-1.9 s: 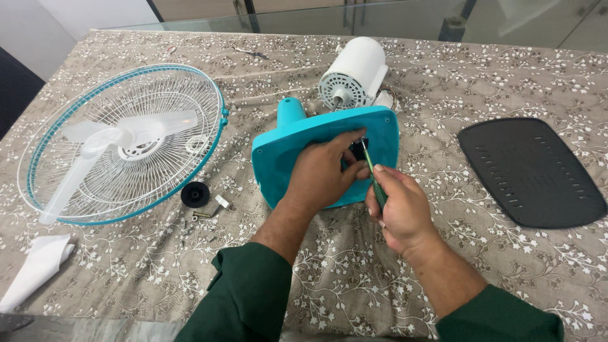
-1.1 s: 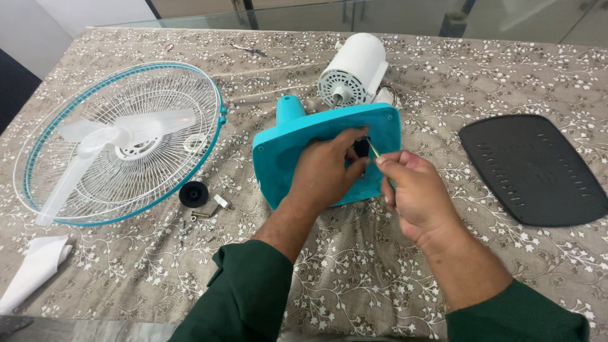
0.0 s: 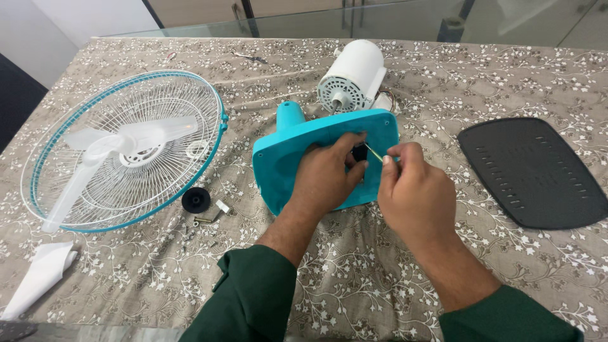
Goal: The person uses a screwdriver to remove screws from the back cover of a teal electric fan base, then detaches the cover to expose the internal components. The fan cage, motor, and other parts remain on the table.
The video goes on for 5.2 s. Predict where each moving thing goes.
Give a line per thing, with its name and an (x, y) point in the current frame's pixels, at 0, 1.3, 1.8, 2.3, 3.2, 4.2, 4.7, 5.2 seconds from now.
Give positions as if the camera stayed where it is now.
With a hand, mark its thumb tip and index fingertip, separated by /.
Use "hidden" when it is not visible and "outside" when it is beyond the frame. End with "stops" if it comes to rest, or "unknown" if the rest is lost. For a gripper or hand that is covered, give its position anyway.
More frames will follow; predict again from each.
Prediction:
green-handled screwdriver: (384, 161) (383, 158) (383, 164) (374, 187) (372, 183) (368, 180) (374, 180) (418, 183)
left hand: (366, 167)/(363, 137) (366, 167)/(362, 141) (365, 167)/(359, 139) (363, 167)/(361, 136) (365, 168)/(361, 136) (363, 168)/(362, 136) (365, 159)/(362, 136) (356, 147)/(356, 133)
right hand: (382, 160)/(392, 157) (384, 156)/(401, 149) (390, 162)/(399, 160) (380, 200)/(370, 183) (385, 188)/(364, 181) (379, 182)/(368, 179) (373, 163)/(369, 173) (396, 179)/(408, 180)

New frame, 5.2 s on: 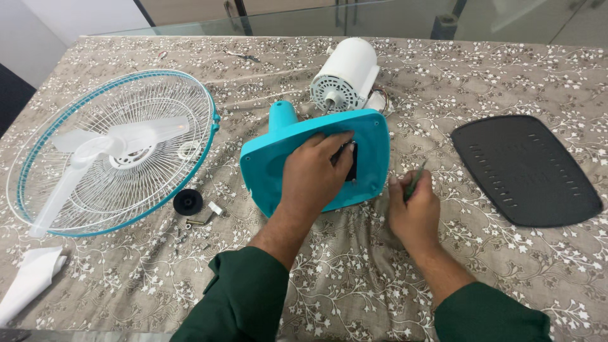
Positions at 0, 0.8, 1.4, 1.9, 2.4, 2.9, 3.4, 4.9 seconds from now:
green-handled screwdriver: (414, 181) (395, 182) stops
left hand: (351, 147)/(351, 132) (359, 147)/(361, 138) (359, 150)/(363, 139) (368, 152)/(353, 138) (361, 146)/(354, 144) (358, 149)/(359, 139) (364, 149)/(353, 137) (371, 152)/(350, 147)
right hand: (392, 178)/(404, 179) (379, 185)/(390, 180) (379, 187)/(391, 184) stops

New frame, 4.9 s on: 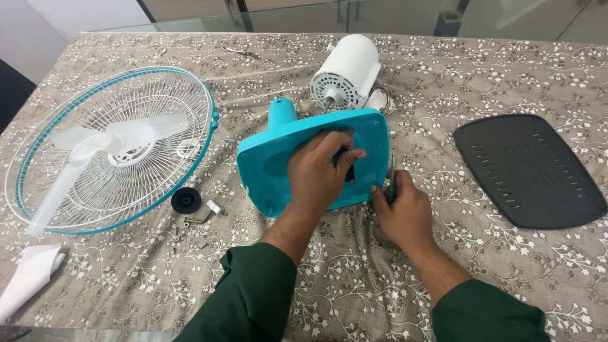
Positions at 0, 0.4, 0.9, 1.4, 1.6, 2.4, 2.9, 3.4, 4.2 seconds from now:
black switch assembly with white buttons: (348, 163) (347, 166) (353, 173) (295, 229) (207, 238) (137, 250) stops
left hand: (367, 151)/(346, 145) (354, 163)/(343, 157) (362, 181)/(352, 177) (303, 244)/(289, 244) (213, 249)/(198, 255) (147, 266)/(140, 268) (144, 269)/(137, 258) (152, 268)/(148, 266) (170, 246)/(157, 242)

